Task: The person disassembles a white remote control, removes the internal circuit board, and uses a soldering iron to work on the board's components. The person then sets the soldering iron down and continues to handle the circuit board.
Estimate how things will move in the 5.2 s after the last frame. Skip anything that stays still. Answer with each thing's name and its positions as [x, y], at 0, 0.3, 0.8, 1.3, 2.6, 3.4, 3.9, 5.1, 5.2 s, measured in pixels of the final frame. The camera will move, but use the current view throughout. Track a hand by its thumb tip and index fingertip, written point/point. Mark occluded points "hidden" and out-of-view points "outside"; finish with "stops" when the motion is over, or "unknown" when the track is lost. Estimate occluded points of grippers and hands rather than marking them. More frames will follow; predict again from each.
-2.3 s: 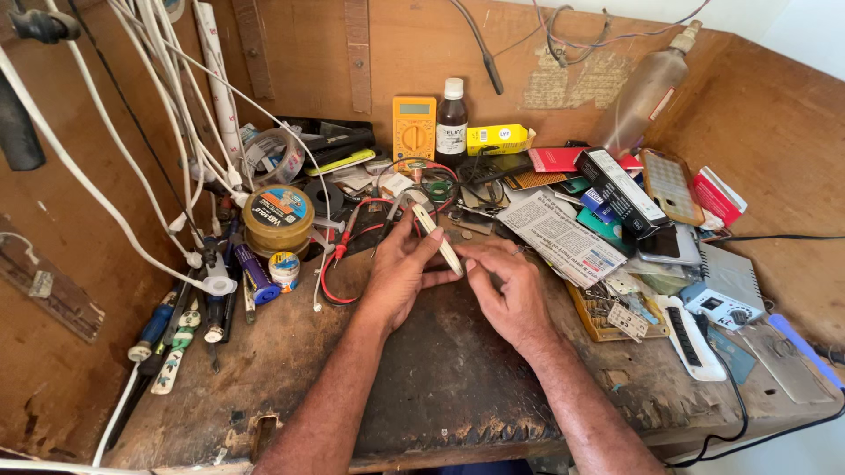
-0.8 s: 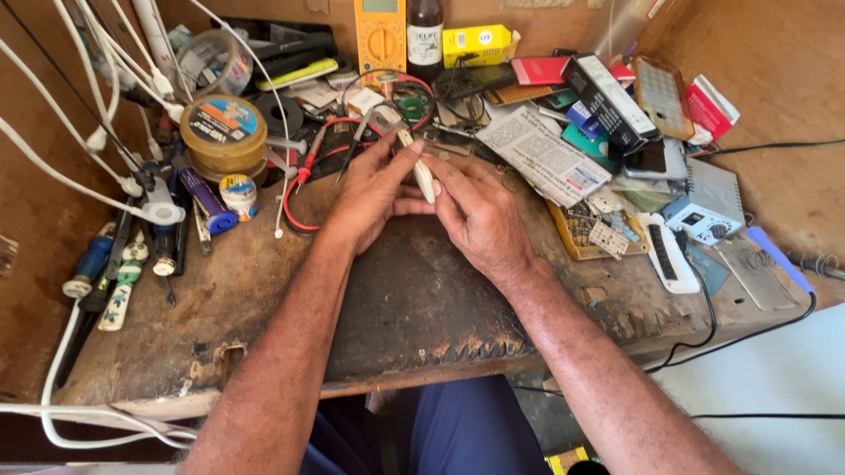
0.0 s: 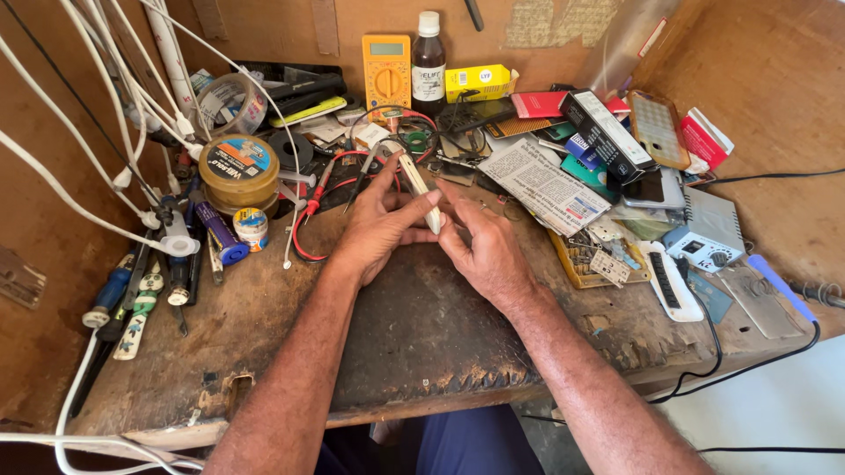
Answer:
white remote-like handset: [420, 191] [420, 193] [421, 193] [415, 192] [419, 192] [417, 193] [413, 193] [404, 201] [405, 202]
left hand: [432, 197]/[397, 156] [431, 197]/[397, 156] [431, 199]/[397, 156] [432, 209]/[396, 152] [418, 190]/[397, 150] [421, 196]/[399, 148] [422, 196]/[396, 148] [410, 197]/[401, 167] [410, 199]/[405, 169]
right hand: [444, 224]/[445, 185] [441, 223]/[440, 203] [442, 223]/[441, 201] [438, 220]/[447, 166] [442, 221]/[436, 194] [437, 224]/[433, 199] [437, 217]/[438, 199] [414, 222]/[426, 195] [418, 219]/[429, 195]

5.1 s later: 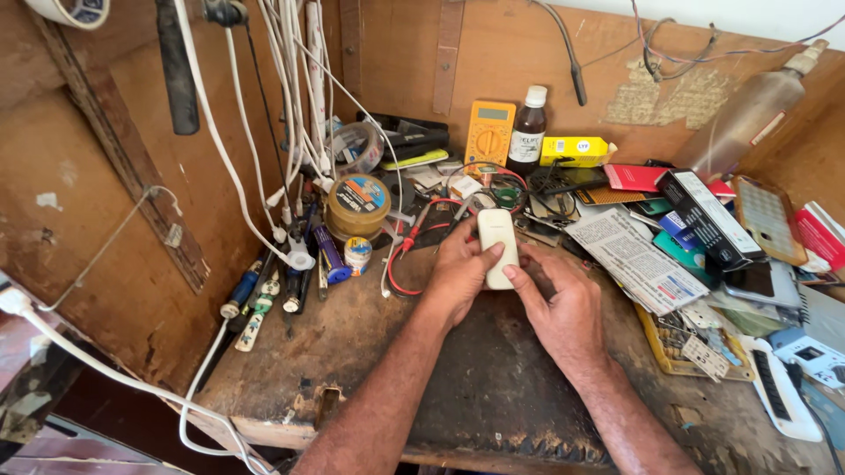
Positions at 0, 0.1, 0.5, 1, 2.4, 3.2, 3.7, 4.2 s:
white remote-like handset: [498, 248] [499, 249] [502, 248] [521, 254] [533, 259] [504, 245] stops
left hand: [502, 245]/[496, 216] [502, 246]/[500, 218] [501, 243]/[503, 229] [516, 248]/[520, 242] [517, 243]/[505, 237] [505, 234]/[493, 207] stops
right hand: [509, 270]/[523, 247] [513, 267]/[525, 246] [521, 264]/[529, 250] [512, 274]/[529, 249] [530, 270]/[541, 259] [528, 275]/[521, 254] [522, 282]/[518, 255] [522, 284]/[518, 254]

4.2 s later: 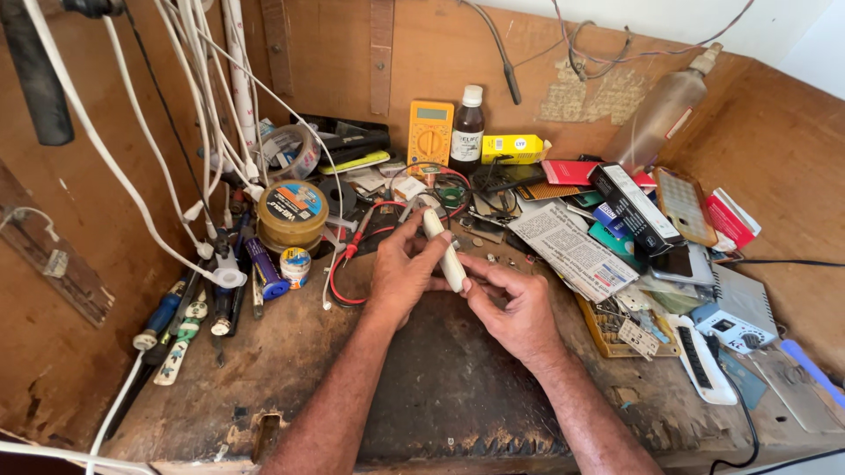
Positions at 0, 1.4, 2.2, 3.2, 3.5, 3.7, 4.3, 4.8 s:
left hand: [445, 236]/[431, 211] [443, 227]/[445, 225] [437, 226]/[444, 228] [440, 230]/[431, 216] [440, 231]/[428, 214] [443, 231]/[422, 212] [445, 233]/[423, 210] [440, 229]/[429, 217]

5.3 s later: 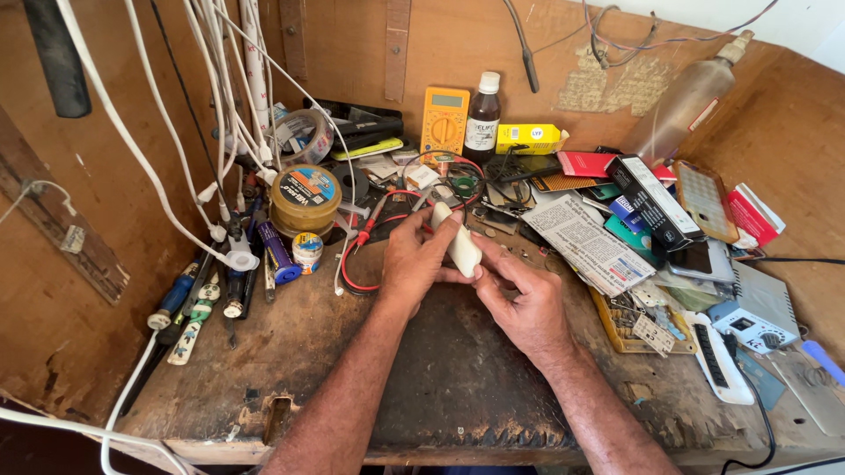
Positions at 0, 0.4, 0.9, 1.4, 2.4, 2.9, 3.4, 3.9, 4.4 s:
left hand: [456, 212]/[449, 213] [460, 219]/[453, 214] [461, 223]/[438, 201] [461, 226]/[444, 197] [459, 222]/[447, 195] [469, 226]/[451, 195] [469, 232]/[448, 191] [469, 232]/[448, 193] [483, 257]/[443, 192]
right hand: [475, 273]/[477, 234] [479, 268]/[478, 240] [482, 271]/[477, 248] [474, 276]/[474, 258] [474, 250]/[471, 250] [482, 259]/[478, 242] [484, 270]/[479, 243] [483, 274]/[478, 238] [485, 273]/[507, 208]

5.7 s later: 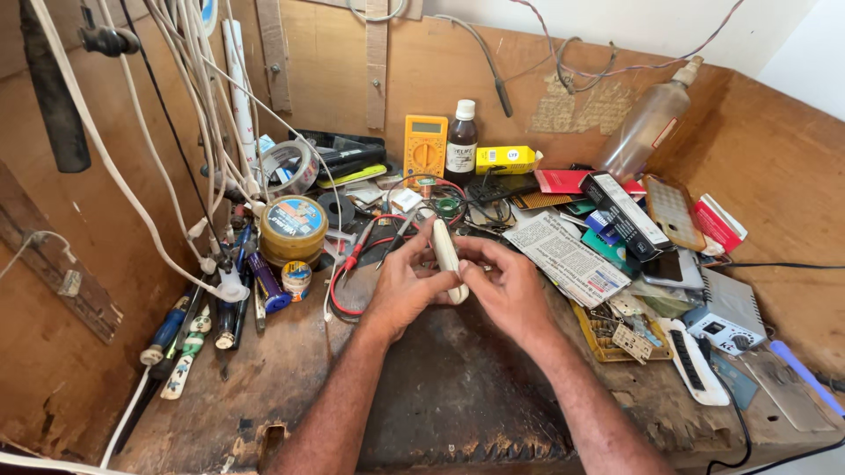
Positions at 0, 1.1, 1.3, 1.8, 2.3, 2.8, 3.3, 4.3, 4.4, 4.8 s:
left hand: [459, 275]/[432, 220] [456, 270]/[440, 225] [459, 270]/[437, 219] [436, 250]/[423, 228] [442, 252]/[424, 215] [439, 243]/[437, 220] [446, 248]/[433, 227] [464, 285]/[443, 217] [464, 280]/[440, 218] [464, 274]/[441, 220]
right hand: [465, 266]/[457, 245] [446, 238]/[442, 225] [455, 246]/[454, 224] [452, 286]/[456, 252] [463, 268]/[462, 252] [470, 282]/[459, 253] [465, 281]/[460, 251] [463, 257]/[458, 237] [458, 251]/[457, 235] [457, 238]/[447, 227]

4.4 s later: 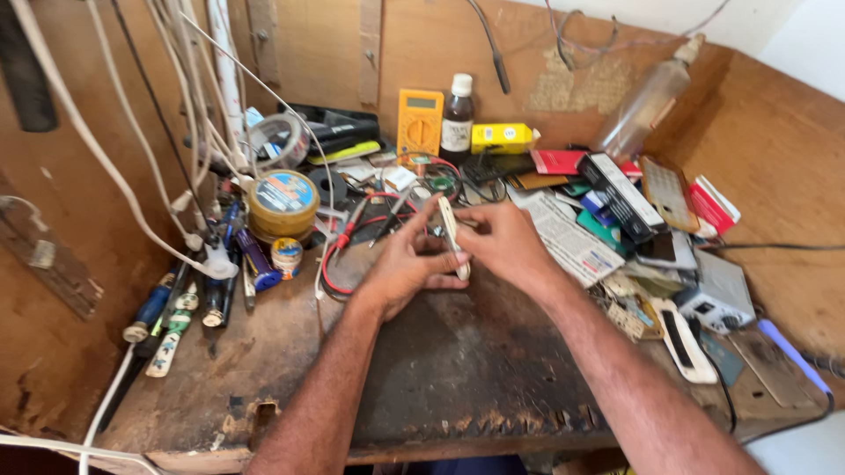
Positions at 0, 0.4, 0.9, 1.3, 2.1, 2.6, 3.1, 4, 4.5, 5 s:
left hand: [462, 258]/[438, 195] [462, 253]/[439, 198] [461, 255]/[439, 202] [462, 254]/[440, 200] [447, 244]/[426, 193] [448, 240]/[424, 194] [446, 243]/[425, 196] [448, 240]/[440, 199] [448, 241]/[436, 200] [446, 239]/[414, 188]
right hand: [456, 230]/[455, 213] [455, 216]/[445, 205] [449, 207]/[450, 208] [449, 203]/[452, 205] [455, 263]/[460, 238] [462, 260]/[461, 237] [464, 256]/[462, 236] [465, 258]/[467, 236] [467, 261]/[467, 237] [478, 252]/[477, 230]

